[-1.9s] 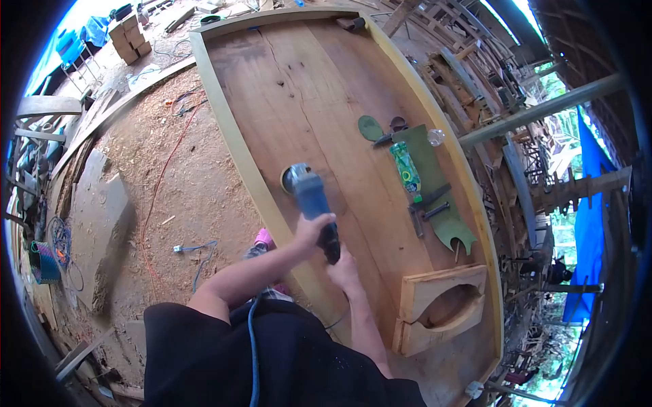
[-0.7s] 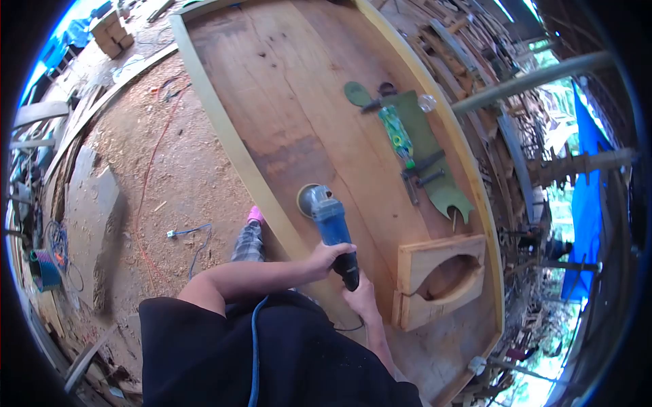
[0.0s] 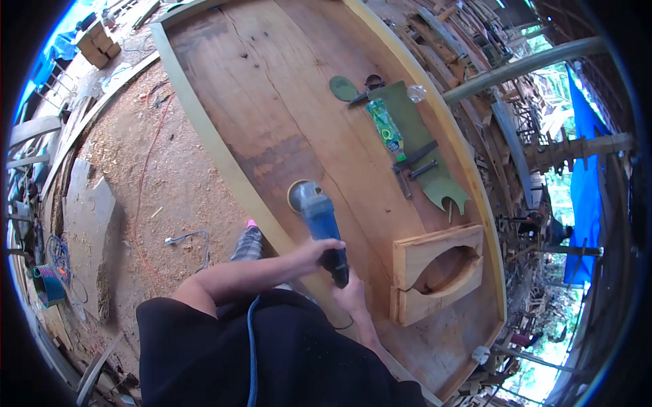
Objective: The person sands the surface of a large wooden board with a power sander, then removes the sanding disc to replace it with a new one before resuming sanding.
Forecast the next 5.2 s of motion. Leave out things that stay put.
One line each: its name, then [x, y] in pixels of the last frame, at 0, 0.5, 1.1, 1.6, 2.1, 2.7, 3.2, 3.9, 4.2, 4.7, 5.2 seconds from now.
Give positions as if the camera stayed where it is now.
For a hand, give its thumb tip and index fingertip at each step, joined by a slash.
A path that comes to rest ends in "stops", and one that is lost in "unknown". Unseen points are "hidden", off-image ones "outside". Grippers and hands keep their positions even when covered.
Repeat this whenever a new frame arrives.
blue power sander: [321, 222] [311, 249] [246, 189] [183, 95] [278, 231] [313, 280] [216, 142] [320, 294] [318, 305] [318, 320] [324, 331]
left hand: [343, 244]/[339, 239] [331, 266]/[335, 269] [263, 200]/[270, 204] [195, 91]/[202, 99] [296, 250]/[298, 248] [334, 300]/[336, 296] [231, 142]/[238, 148] [340, 316]/[340, 309] [333, 330]/[333, 321] [324, 346]/[323, 340] [326, 355]/[323, 353]
right hand: [333, 283]/[341, 271] [329, 312]/[339, 298] [278, 254]/[288, 239] [207, 147]/[215, 136] [308, 294]/[314, 276] [329, 331]/[340, 319] [239, 197]/[254, 187] [331, 342]/[345, 329] [319, 351]/[334, 340] [289, 365]/[305, 355] [289, 371]/[306, 362]

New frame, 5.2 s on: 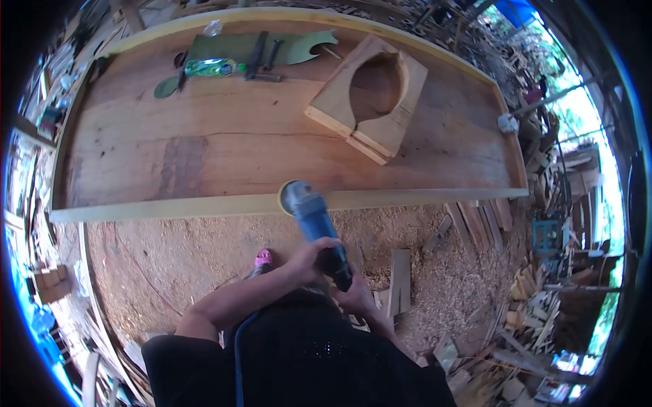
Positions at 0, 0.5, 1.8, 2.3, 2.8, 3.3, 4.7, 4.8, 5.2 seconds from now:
blue power sander: [316, 226] [413, 221] [458, 216] [464, 214] [441, 214] [493, 208] [500, 213] [504, 210] [523, 210]
left hand: [336, 242]/[339, 244] [429, 235]/[424, 233] [472, 229]/[467, 230] [476, 226]/[471, 229] [453, 222]/[449, 224] [502, 218]/[498, 221] [505, 221]/[499, 222] [510, 219]/[504, 220] [527, 218]/[522, 219]
right hand: [332, 288]/[341, 266] [407, 276]/[416, 263] [452, 262]/[456, 251] [461, 258]/[463, 248] [449, 259]/[448, 243] [494, 245]/[494, 235] [496, 247]/[496, 238] [499, 244]/[501, 235] [518, 238]/[518, 232]

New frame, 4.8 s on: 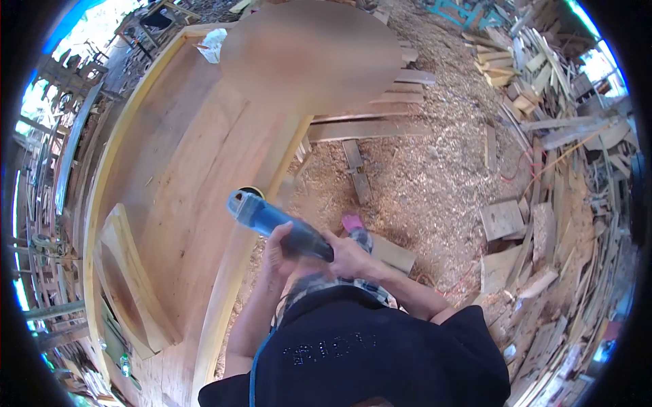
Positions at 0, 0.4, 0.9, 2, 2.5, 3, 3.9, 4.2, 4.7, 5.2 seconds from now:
blue power sander: [271, 221] [327, 119] [348, 78] [363, 27] [361, 20] [356, 23] [344, 19] [343, 17] [344, 14] [345, 10]
blue power cord: hidden hidden hidden hidden hidden [422, 15] [438, 107] [480, 76] [459, 49] hidden
left hand: [289, 224]/[296, 219] [347, 119]/[350, 122] [372, 73]/[375, 76] [379, 16]/[380, 22] [366, 11]/[364, 18] [394, 5]/[386, 14] [443, 102]/[444, 108] [494, 59]/[494, 65] [446, 44]/[444, 52] [445, 9]/[439, 16]
right hand: [326, 264]/[320, 240] [375, 162]/[370, 145] [390, 118]/[386, 105] [404, 34]/[392, 30] [390, 24]/[375, 23] [380, 16]/[366, 17] [362, 2]/[350, 6] stops

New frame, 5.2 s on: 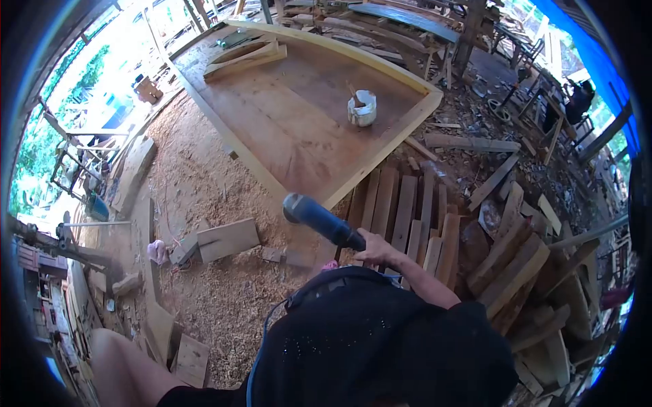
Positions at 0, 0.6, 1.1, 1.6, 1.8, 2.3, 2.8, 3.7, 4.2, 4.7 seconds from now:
blue power sander: [320, 220] [323, 223] [322, 224] [329, 226] [327, 224] [325, 219] [323, 223] [356, 185] [369, 176] [412, 134]
blue power cord: hidden hidden hidden [271, 245] [263, 261] hidden hidden hidden hidden hidden
left hand: [235, 335]/[231, 314] [205, 319]/[202, 302] [189, 297]/[189, 287] [283, 237]/[280, 238] [278, 250]/[282, 256] [342, 234]/[341, 234] [345, 222]/[353, 231] [376, 186]/[384, 196] [395, 176]/[399, 181] [428, 138]/[430, 145]
right hand: [355, 258]/[356, 240] [353, 262]/[356, 245] [348, 258]/[355, 244] [353, 266]/[354, 247] [351, 264]/[352, 243] [354, 260]/[358, 243] [362, 262]/[365, 246] [392, 222]/[391, 210] [410, 211]/[407, 200] [437, 162]/[435, 157]

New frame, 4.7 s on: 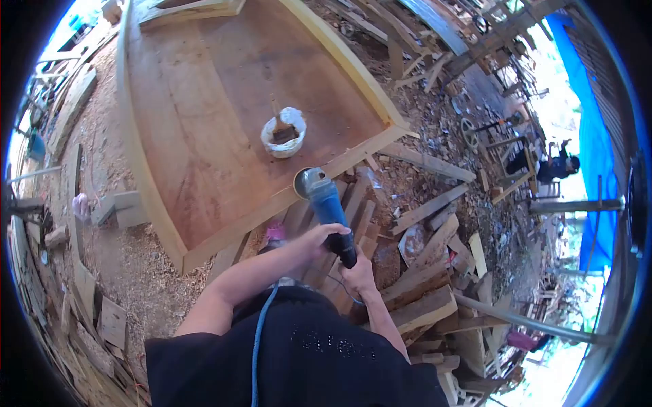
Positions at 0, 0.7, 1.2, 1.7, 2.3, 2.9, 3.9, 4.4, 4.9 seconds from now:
blue power sander: [328, 209] [377, 181] [409, 159] [415, 165] [416, 161] [417, 159] [437, 141] [433, 122] [431, 110]
left hand: [345, 229]/[347, 229] [392, 199]/[389, 203] [426, 174]/[416, 173] [428, 175]/[419, 178] [425, 164]/[417, 177] [433, 164]/[429, 180] [445, 138]/[441, 149] [442, 117]/[438, 121] [440, 102]/[431, 104]
right hand: [341, 264]/[346, 249] [381, 230]/[386, 222] [404, 204]/[409, 200] [417, 209]/[421, 200] [425, 207]/[426, 196] [426, 208]/[428, 196] [460, 171]/[455, 159] [457, 133]/[445, 125] [449, 111]/[439, 106]

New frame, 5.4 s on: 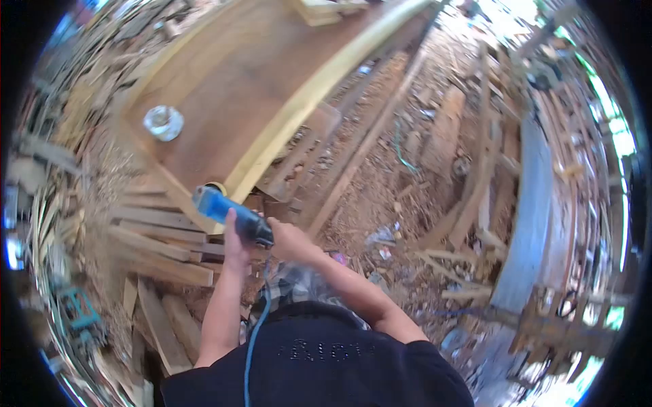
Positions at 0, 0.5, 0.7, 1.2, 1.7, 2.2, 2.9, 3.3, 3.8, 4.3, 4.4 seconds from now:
blue power sander: [229, 214] [264, 165] [261, 163] [270, 147] [260, 167] [262, 147] [233, 169] [320, 90] [330, 94] [346, 67] [350, 59]
left hand: [230, 210]/[250, 211] [275, 163]/[286, 165] [270, 158]/[283, 159] [283, 138]/[291, 137] [274, 154]/[284, 151] [268, 134]/[279, 130] [238, 154]/[250, 147] [334, 80]/[343, 85] [344, 83]/[347, 86] [359, 60]/[363, 65] [361, 53]/[366, 58]
right hand: [273, 246]/[272, 227] [308, 201]/[308, 181] [311, 190]/[308, 174] [324, 163]/[315, 148] [315, 166]/[303, 153] [319, 143]/[306, 131] [288, 158]/[278, 148] [367, 108]/[361, 97] [378, 109]/[370, 99] [386, 91]/[382, 82] [384, 87]/[382, 79]

